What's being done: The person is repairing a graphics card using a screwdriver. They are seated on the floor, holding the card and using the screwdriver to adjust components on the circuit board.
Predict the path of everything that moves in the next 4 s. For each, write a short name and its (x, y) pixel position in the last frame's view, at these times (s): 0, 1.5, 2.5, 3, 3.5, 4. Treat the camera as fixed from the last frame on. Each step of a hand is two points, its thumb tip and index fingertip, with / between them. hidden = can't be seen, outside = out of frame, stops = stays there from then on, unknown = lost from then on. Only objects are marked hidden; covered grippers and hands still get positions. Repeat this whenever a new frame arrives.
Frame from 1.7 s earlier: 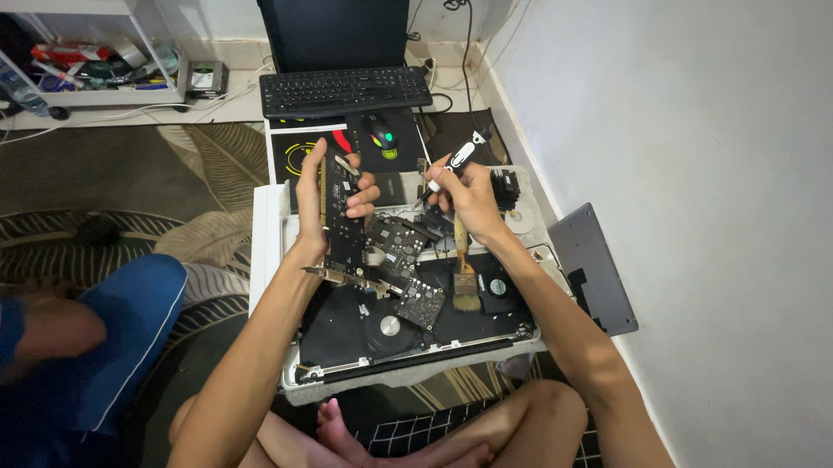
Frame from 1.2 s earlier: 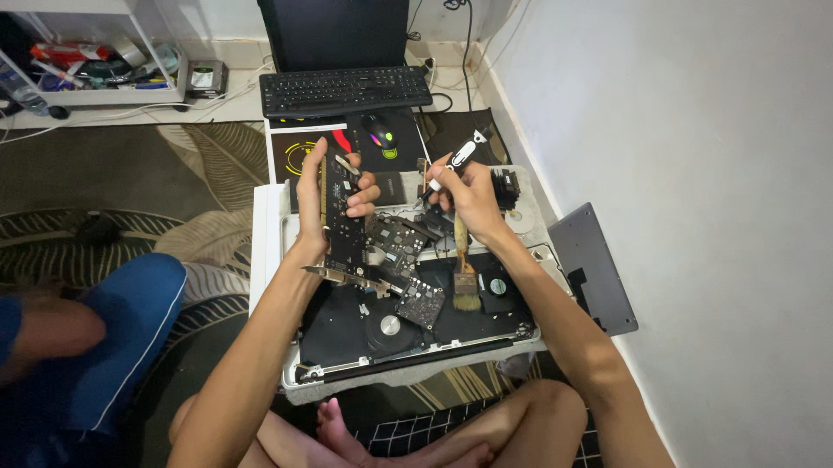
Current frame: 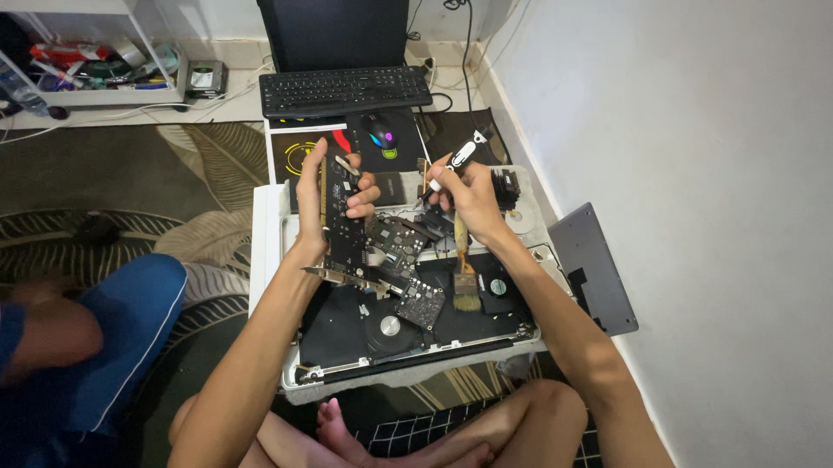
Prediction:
black graphics card: (344, 218) (344, 219) (344, 219) (343, 219) (353, 220) (357, 230)
left hand: (320, 142)/(357, 162) (322, 141)/(358, 163) (322, 141)/(358, 161) (323, 144)/(359, 161) (339, 140)/(370, 168) (355, 148)/(381, 176)
right hand: (431, 168)/(425, 175) (432, 169)/(426, 177) (431, 168)/(424, 175) (431, 168)/(423, 176) (433, 169)/(434, 161) (445, 176)/(452, 152)

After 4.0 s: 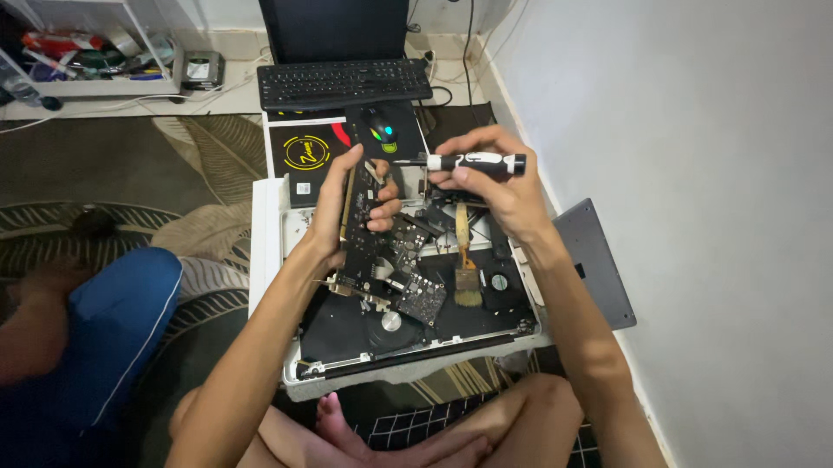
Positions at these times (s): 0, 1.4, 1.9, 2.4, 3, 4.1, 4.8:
black graphics card: (358, 225) (368, 237) stops
black and white screwdriver: (462, 162) (451, 203) (448, 207) stops
left hand: (357, 142)/(383, 171) (377, 160)/(396, 179) (382, 159)/(396, 180) (383, 160)/(387, 181) (387, 159)/(392, 179) stops
right hand: (449, 171)/(456, 147) (450, 203)/(466, 194) (440, 220)/(445, 189) (441, 218)/(431, 199) (435, 214)/(439, 200) (432, 217)/(435, 200) (438, 205)/(438, 209)

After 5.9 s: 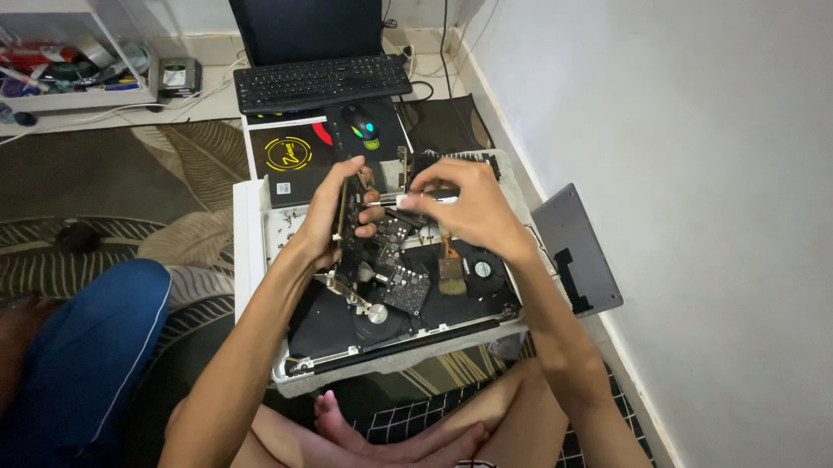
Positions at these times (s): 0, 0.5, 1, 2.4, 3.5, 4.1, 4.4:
right hand: (400, 202)/(408, 191) (414, 171)/(413, 197) (404, 189)/(405, 176) (409, 206)/(406, 184) (410, 198)/(405, 191) (407, 198)/(403, 186) (402, 201)/(401, 184)

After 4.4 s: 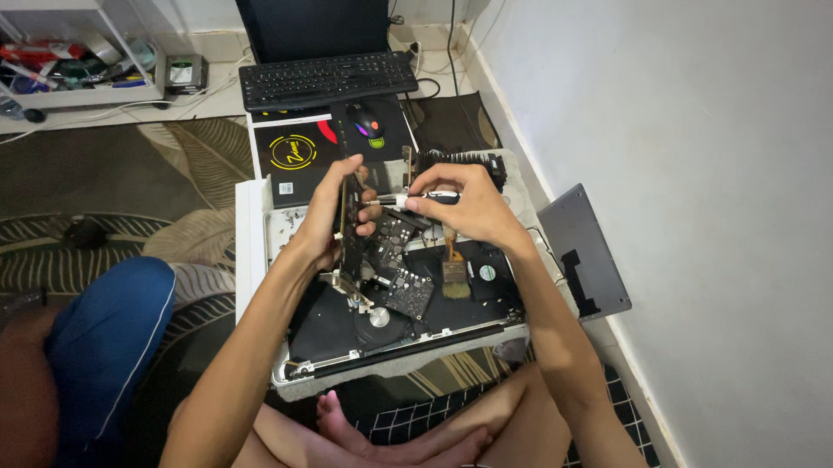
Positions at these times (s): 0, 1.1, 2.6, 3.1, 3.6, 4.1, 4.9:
right hand: (407, 203)/(406, 186) (407, 204)/(406, 186) (415, 184)/(410, 200) (414, 202)/(409, 198) (408, 213)/(407, 191) (414, 197)/(407, 199) (409, 204)/(405, 198)

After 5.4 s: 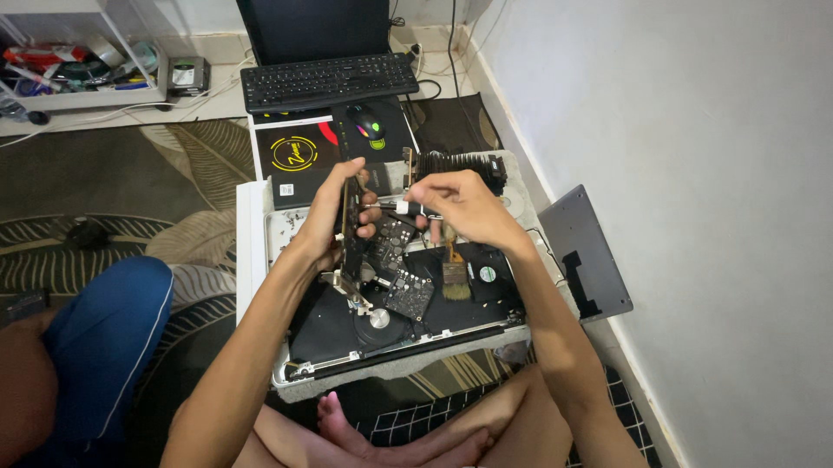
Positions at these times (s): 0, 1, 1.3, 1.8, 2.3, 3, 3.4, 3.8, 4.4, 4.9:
right hand: (413, 192)/(405, 202) (413, 207)/(403, 202) stops

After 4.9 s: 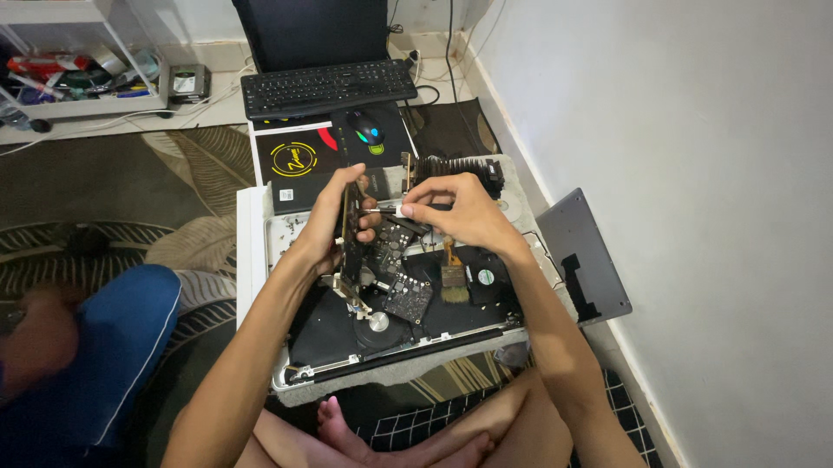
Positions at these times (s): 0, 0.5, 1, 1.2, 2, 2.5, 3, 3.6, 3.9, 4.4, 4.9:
black and white screwdriver: (419, 209) (418, 210) (418, 212) (418, 209) (418, 196) stops
right hand: (406, 214)/(401, 205) (407, 214)/(400, 205) (412, 208)/(403, 213) (406, 219)/(403, 200) (405, 208)/(403, 185) (405, 192)/(416, 181) (419, 165)/(417, 182) (417, 176)/(416, 181) (412, 183)/(410, 179) (410, 187)/(408, 175) (415, 167)/(408, 177)

